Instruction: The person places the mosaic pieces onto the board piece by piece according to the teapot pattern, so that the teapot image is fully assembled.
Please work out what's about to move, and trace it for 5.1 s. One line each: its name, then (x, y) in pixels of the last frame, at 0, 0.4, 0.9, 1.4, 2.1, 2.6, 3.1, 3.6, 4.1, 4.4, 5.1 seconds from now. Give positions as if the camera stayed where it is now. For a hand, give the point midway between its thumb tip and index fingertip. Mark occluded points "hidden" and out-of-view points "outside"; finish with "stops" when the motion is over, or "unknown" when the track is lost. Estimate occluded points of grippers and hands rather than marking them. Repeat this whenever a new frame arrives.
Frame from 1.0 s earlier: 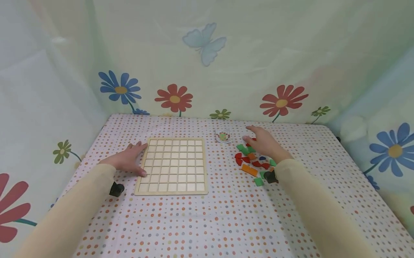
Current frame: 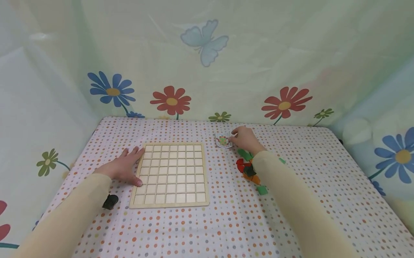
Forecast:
teapot pattern card: (223, 141) (223, 142) (218, 151) (216, 154) stops
blue semicircle tile: (265, 164) (265, 164) (265, 164) (265, 164) (265, 164) (265, 164) (264, 164) (264, 164) (253, 156) (231, 149) (188, 147)
right hand: (239, 137) (239, 141) (234, 151) (231, 152) (238, 151) (266, 153) (274, 163) (275, 165) (264, 157) (242, 151) (197, 148)

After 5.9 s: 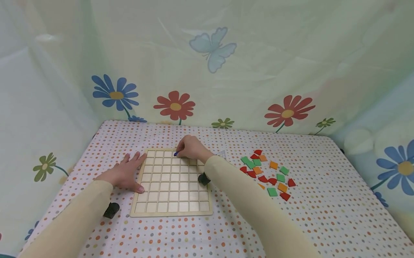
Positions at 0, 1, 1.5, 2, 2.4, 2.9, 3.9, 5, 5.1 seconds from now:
red quarter-circle tile: (244, 169) (244, 169) (244, 169) (244, 169) (244, 169) (244, 169) (243, 169) (232, 158) (226, 157)
right hand: (186, 155) (186, 155) (186, 153) (187, 153) (206, 146) unknown

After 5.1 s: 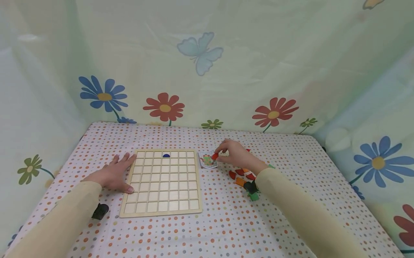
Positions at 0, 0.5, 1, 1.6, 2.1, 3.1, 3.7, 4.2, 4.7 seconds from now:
red quarter-circle tile: (215, 156) (179, 156) (160, 160) stops
right hand: (224, 158) (189, 158) (169, 160) (166, 162) (168, 159) (193, 148) (249, 154) (261, 161) (258, 166)

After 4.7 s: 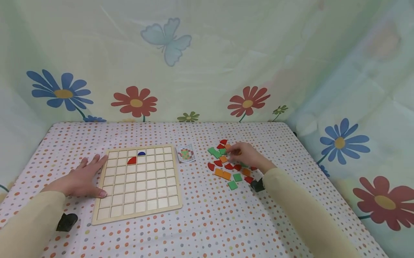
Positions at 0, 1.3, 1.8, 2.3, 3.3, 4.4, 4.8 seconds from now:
orange square tile: (223, 159) (204, 150) (171, 149) (149, 156) (141, 160) stops
right hand: (236, 156) (214, 150) (182, 149) (161, 156) (153, 160) (158, 154) (182, 149)

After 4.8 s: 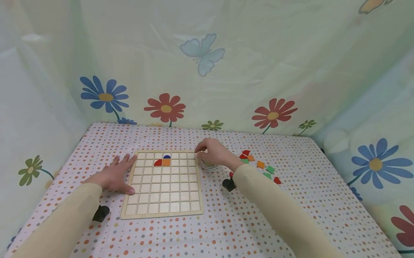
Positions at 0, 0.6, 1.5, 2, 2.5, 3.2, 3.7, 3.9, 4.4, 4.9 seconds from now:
red quarter-circle tile: (260, 179) (260, 179) (260, 179) (260, 179) (260, 178) (240, 166) (206, 160) (196, 159) (181, 159) (175, 161)
right hand: (205, 155) (246, 159) (269, 176) (269, 180) (268, 180) (249, 169) (215, 163) (205, 161) (190, 162) (184, 164)

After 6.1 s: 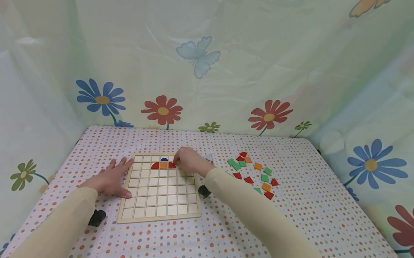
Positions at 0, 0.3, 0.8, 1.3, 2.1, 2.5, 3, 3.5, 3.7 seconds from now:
green square tile: (243, 164) (243, 164) (243, 164) (243, 164) (242, 164) (244, 167) (245, 169) (238, 165) (224, 164)
right hand: (185, 163) (187, 161) (207, 158) (242, 158) (253, 165) (254, 168) (255, 169) (248, 166) (235, 166)

